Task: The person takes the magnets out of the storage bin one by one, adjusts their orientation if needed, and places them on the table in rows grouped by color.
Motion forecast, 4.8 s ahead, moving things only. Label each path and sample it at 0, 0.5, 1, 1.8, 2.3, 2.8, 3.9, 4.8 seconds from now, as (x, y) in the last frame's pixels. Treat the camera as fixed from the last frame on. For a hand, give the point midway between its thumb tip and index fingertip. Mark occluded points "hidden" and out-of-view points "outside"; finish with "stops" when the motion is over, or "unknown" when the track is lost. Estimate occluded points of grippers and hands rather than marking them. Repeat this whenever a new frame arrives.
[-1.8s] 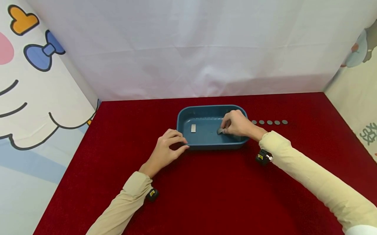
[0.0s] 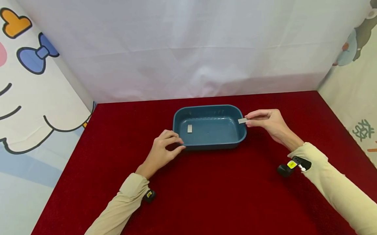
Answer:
rectangular silver magnet: (243, 121) (249, 121) (253, 124) (253, 127) (252, 129) (251, 131) (252, 131) hidden
right hand: (241, 119) (247, 120) (251, 123) (249, 126) (250, 127) (249, 130) (236, 117) (216, 118)

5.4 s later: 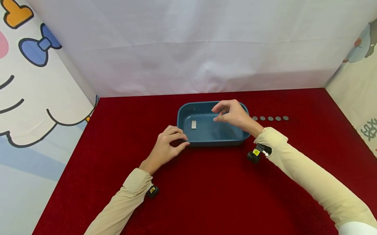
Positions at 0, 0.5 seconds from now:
right hand: (210, 115) (200, 119)

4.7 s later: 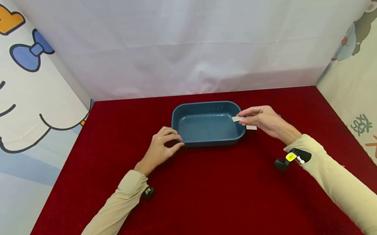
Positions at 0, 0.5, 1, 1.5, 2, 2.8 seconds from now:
rectangular silver magnet: (237, 119) (259, 120) (267, 121) (268, 126) (270, 127) (273, 127)
right hand: (234, 117) (255, 117) (264, 120) (265, 124) (266, 125) (267, 127)

